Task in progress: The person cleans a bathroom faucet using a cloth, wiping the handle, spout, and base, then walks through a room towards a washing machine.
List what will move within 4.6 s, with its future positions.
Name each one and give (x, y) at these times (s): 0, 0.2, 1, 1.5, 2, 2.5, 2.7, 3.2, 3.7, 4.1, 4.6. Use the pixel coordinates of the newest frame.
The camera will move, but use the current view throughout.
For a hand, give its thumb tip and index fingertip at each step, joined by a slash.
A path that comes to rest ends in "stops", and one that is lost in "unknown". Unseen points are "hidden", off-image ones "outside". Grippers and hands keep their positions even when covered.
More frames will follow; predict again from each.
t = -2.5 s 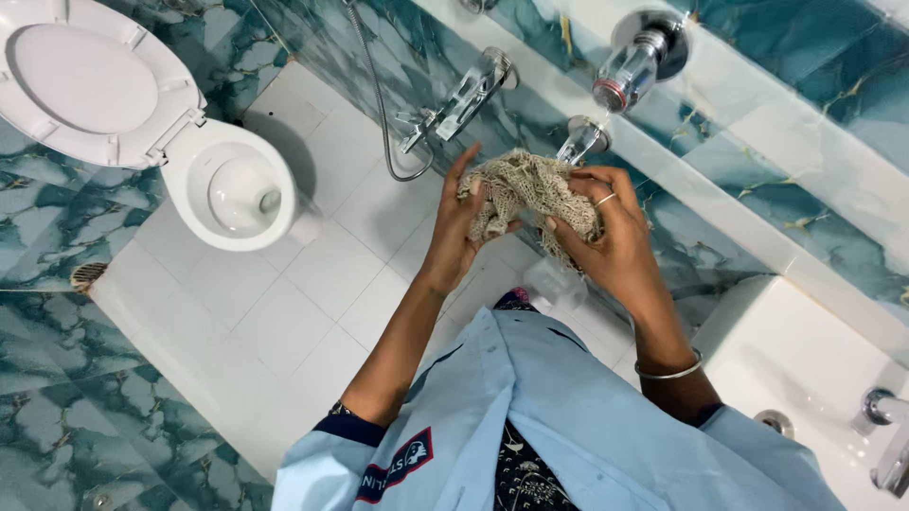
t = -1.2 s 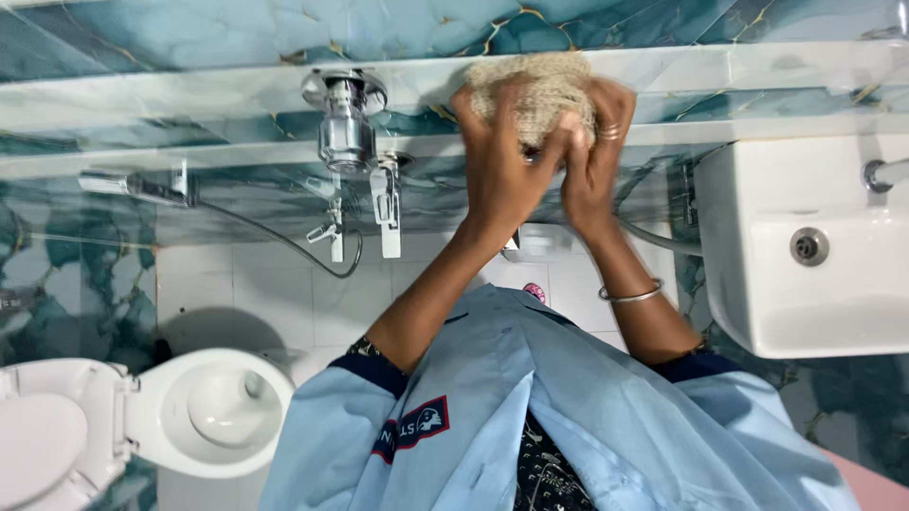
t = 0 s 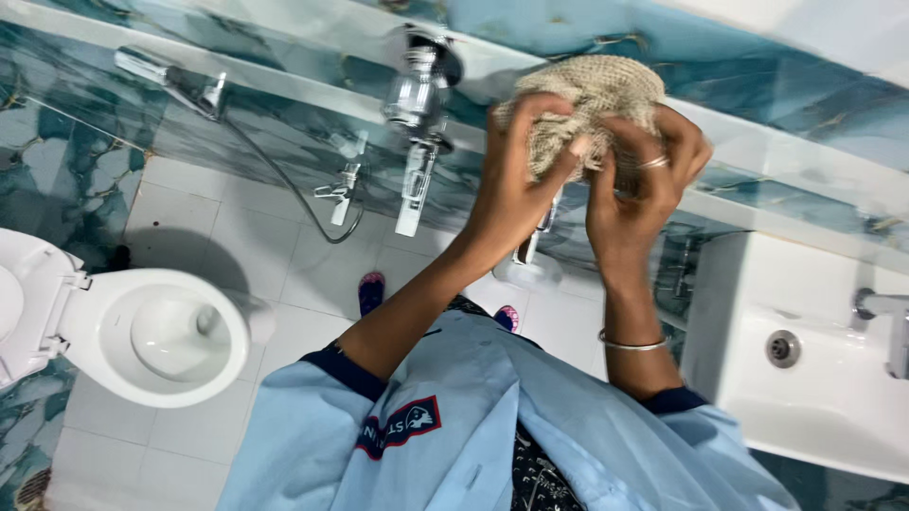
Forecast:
beige knitted cloth: (585, 108) (374, 50) (403, 49) (412, 66) (461, 85) (353, 122) (385, 152) (405, 150) (401, 153) (399, 158) (401, 209)
left hand: (582, 148)/(566, 104) (390, 113)/(345, 56) (365, 88)/(365, 56) (397, 87)/(392, 52) (474, 119)/(468, 91) (339, 153)/(334, 117) (386, 162)/(390, 130) (405, 146)/(402, 125) (397, 169)/(398, 145) (394, 176)/(394, 149) (391, 211)/(387, 182)
right hand: (605, 156)/(609, 131) (402, 91)/(380, 64) (336, 85)/(342, 88) (393, 102)/(401, 68) (426, 154)/(467, 126) (338, 164)/(320, 143) (396, 164)/(399, 143) (423, 150)/(429, 145) (416, 175)/(419, 160) (412, 184)/(410, 159) (414, 206)/(417, 200)

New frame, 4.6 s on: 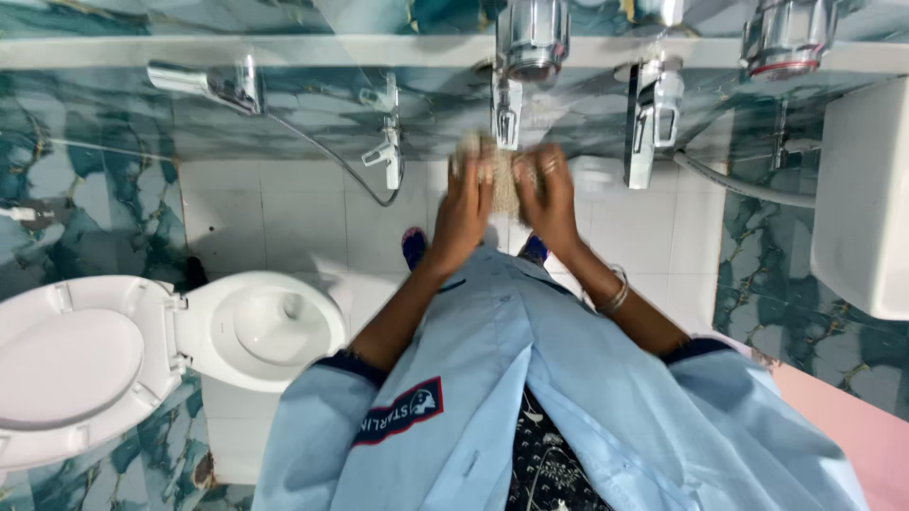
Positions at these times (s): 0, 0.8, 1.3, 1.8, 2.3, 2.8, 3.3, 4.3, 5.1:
beige knitted cloth: (501, 177) (511, 188) (641, 181) (653, 172) (652, 148) (658, 170) (682, 102) (672, 156) (678, 151)
left hand: (487, 182)/(475, 150) (502, 179)/(491, 162) (644, 192)/(634, 159) (632, 167)/(615, 131) (638, 143)/(622, 114) (638, 167)/(624, 141) (681, 93)/(665, 63) (664, 151)/(658, 116) (664, 150)/(659, 117)
right hand: (520, 171)/(522, 164) (526, 173)/(527, 166) (660, 193)/(671, 163) (668, 175)/(678, 144) (670, 143)/(687, 121) (670, 170)/(683, 150) (701, 103)/(713, 74) (702, 154)/(708, 121) (697, 155)/(705, 122)

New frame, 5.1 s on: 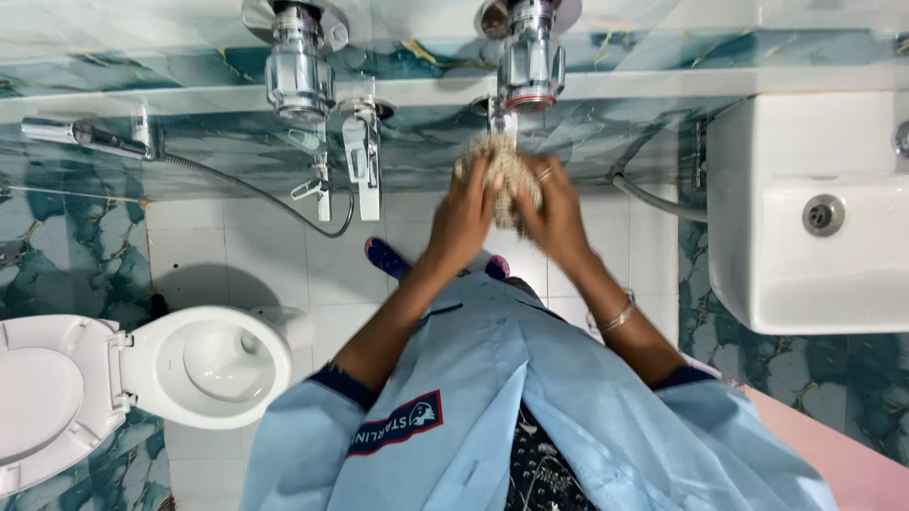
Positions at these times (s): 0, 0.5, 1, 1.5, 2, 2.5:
beige knitted cloth: (504, 176) (502, 182) (495, 210) (507, 206) (507, 174) (511, 259)
left hand: (495, 175)/(488, 145) (495, 177)/(486, 151) (487, 211)/(479, 189) (482, 196)/(474, 174) (483, 171)/(471, 154) (503, 254)/(499, 230)
right hand: (515, 179)/(519, 148) (509, 185)/(514, 155) (502, 224)/(510, 188) (509, 209)/(518, 181) (510, 180)/(520, 159) (518, 255)/(531, 230)

